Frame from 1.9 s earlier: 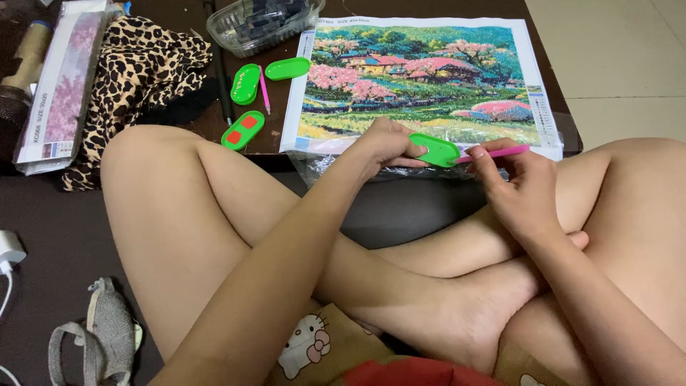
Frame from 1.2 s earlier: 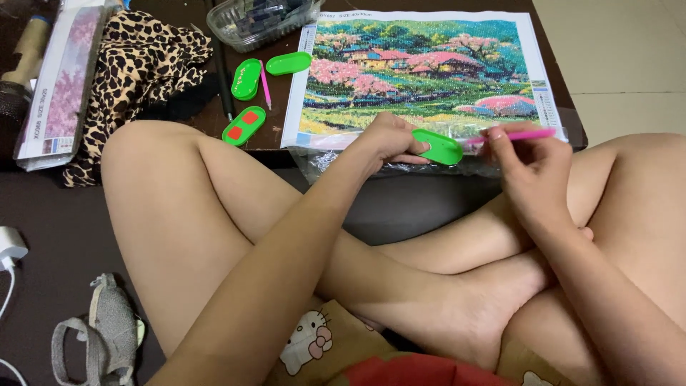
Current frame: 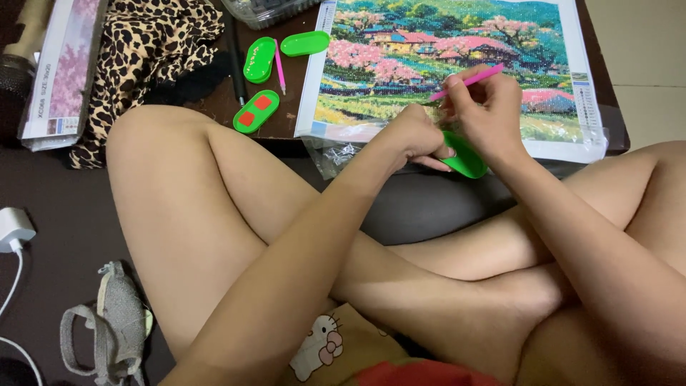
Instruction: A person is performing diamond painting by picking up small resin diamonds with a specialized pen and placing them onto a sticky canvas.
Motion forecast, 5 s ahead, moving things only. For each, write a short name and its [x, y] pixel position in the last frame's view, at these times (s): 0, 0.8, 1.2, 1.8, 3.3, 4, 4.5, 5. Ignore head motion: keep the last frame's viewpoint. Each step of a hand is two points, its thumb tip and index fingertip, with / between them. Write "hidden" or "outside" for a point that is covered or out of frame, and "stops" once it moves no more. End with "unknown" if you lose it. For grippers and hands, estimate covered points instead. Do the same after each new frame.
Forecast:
pink diamond painting pen: [467, 83] [450, 82] [449, 81] [445, 81] [439, 80] [447, 78] [449, 80] [450, 83]
left hand: [447, 153]/[445, 150] [443, 150]/[449, 119] [443, 150]/[450, 122] [440, 150]/[450, 112] [438, 151]/[447, 115] [441, 150]/[449, 128] [439, 150]/[446, 112] [438, 151]/[448, 128]
right hand: [453, 83]/[446, 87] [435, 84]/[432, 88] [435, 82]/[433, 86] [431, 84]/[430, 87] [427, 85]/[426, 86] [433, 81]/[430, 87] [436, 85]/[432, 84] [436, 86]/[433, 90]

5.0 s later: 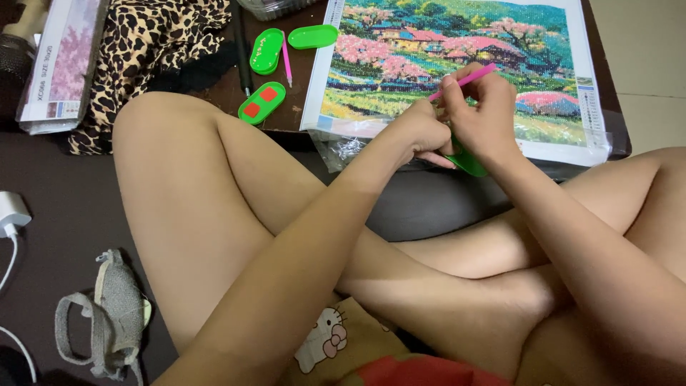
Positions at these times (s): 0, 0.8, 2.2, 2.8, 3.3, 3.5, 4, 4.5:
green oval plastic tray: [463, 154] [462, 155] [470, 154] [471, 156] [469, 158] [471, 157] [482, 160] [491, 160]
pink diamond painting pen: [462, 81] [461, 81] [576, 149] [549, 161] [535, 170] [565, 173] [540, 167] [551, 171]
left hand: [446, 151]/[456, 128] [446, 150]/[459, 110] [456, 153]/[449, 151] [460, 148]/[447, 143] [457, 148]/[447, 145] [458, 150]/[448, 147] [461, 150]/[454, 147] [452, 116]/[442, 140]
right hand: [447, 84]/[444, 88] [447, 83]/[444, 87] [559, 142]/[556, 141] [535, 152]/[530, 158] [520, 162]/[516, 168] [547, 147]/[527, 141] [481, 184]/[513, 161] [490, 183]/[525, 166]

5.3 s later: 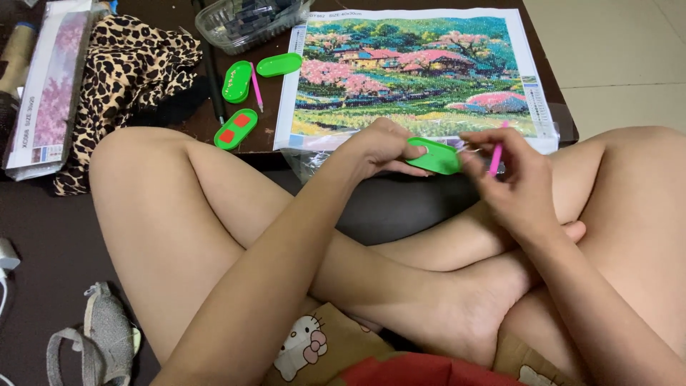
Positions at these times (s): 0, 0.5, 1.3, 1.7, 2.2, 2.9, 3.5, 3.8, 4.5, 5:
pink diamond painting pen: [498, 149] [493, 155] [494, 153] [470, 100] [433, 92] [426, 93] [422, 96] [421, 97] [441, 99] [462, 96]
left hand: [424, 151]/[414, 147] [419, 154]/[412, 151] [420, 152]/[410, 149] [415, 154]/[415, 156] [416, 153]/[416, 155] [415, 154]/[418, 153] [412, 158]/[422, 147] stops
right hand: [456, 161]/[469, 140] [478, 146]/[465, 156] [481, 146]/[466, 156] [452, 96]/[447, 102] [418, 87]/[415, 100] [412, 89]/[411, 101] [405, 93]/[405, 102] [405, 93]/[403, 103] [426, 95]/[423, 104] [447, 87]/[443, 97]

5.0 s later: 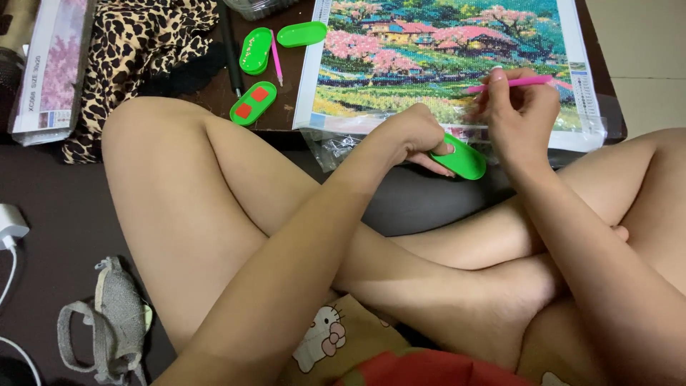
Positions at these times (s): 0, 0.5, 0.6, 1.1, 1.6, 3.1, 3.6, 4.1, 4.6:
green oval plastic tray: [459, 157] [459, 157] [459, 156] [459, 157] [468, 153] [427, 156] stops
pink diamond painting pen: [508, 84] [516, 79] [518, 80] [518, 81] [515, 81] [416, 68] [412, 72] stops
left hand: [447, 152]/[443, 149] [447, 152]/[442, 149] [447, 150]/[444, 149] [447, 151]/[443, 151] [447, 149]/[444, 147] [413, 153]/[419, 144] [411, 153]/[417, 143] [417, 152]/[408, 136] [410, 151]/[420, 139]
right hand: [493, 73]/[486, 84] [502, 67]/[493, 79] [506, 68]/[497, 77] [505, 69]/[496, 78] [502, 70]/[492, 80] [402, 63]/[400, 75] [396, 67]/[395, 80] [394, 69]/[389, 82] [395, 67]/[394, 80]

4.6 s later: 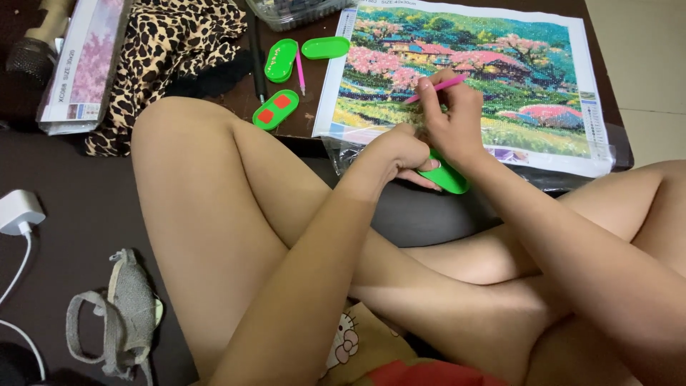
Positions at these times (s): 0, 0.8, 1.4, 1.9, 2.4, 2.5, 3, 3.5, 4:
pink diamond painting pen: [434, 89] [435, 95] [423, 105] [534, 140] [509, 158] [507, 159] [499, 159] [508, 129] [441, 86]
left hand: [428, 165]/[438, 154] [432, 161]/[428, 149] [437, 159]/[429, 144] [436, 157]/[421, 144] [436, 158]/[423, 146] [436, 157]/[423, 145] [436, 159]/[424, 146] [435, 158]/[422, 146] [425, 159]/[440, 148]
right hand: [422, 83]/[420, 96] [421, 88]/[406, 93] [408, 96]/[405, 107] [517, 125]/[493, 136] [496, 148]/[483, 157] [493, 150]/[480, 159] [484, 151]/[474, 161] [488, 117]/[474, 128] [424, 82]/[419, 89]

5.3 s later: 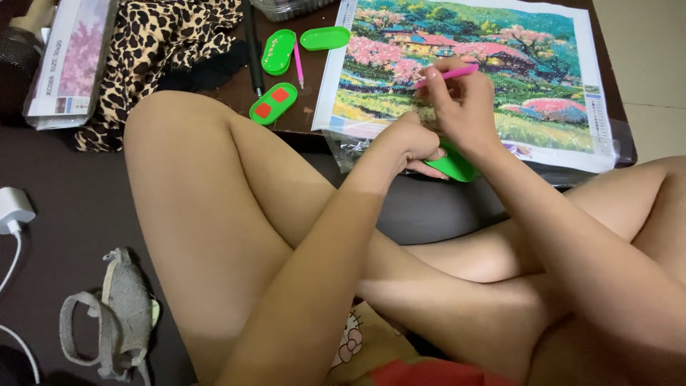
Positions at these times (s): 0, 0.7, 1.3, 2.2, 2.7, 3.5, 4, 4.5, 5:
pink diamond painting pen: [446, 76] [428, 85] [431, 83] [421, 101] [596, 121] [535, 178] [521, 180] [529, 177] [498, 97]
left hand: [431, 153]/[430, 132] [431, 153]/[438, 143] [430, 153]/[440, 147] [432, 152]/[437, 126] [434, 148]/[419, 133] [440, 156]/[423, 140] [440, 157]/[425, 140] [437, 158]/[422, 138] [439, 151]/[420, 130]
right hand: [429, 74]/[423, 73] [410, 87]/[410, 91] [417, 83]/[414, 84] [403, 104]/[392, 103] [585, 104]/[562, 90] [514, 167]/[511, 183] [501, 172]/[497, 183] [509, 166]/[504, 181] [476, 85]/[470, 98]

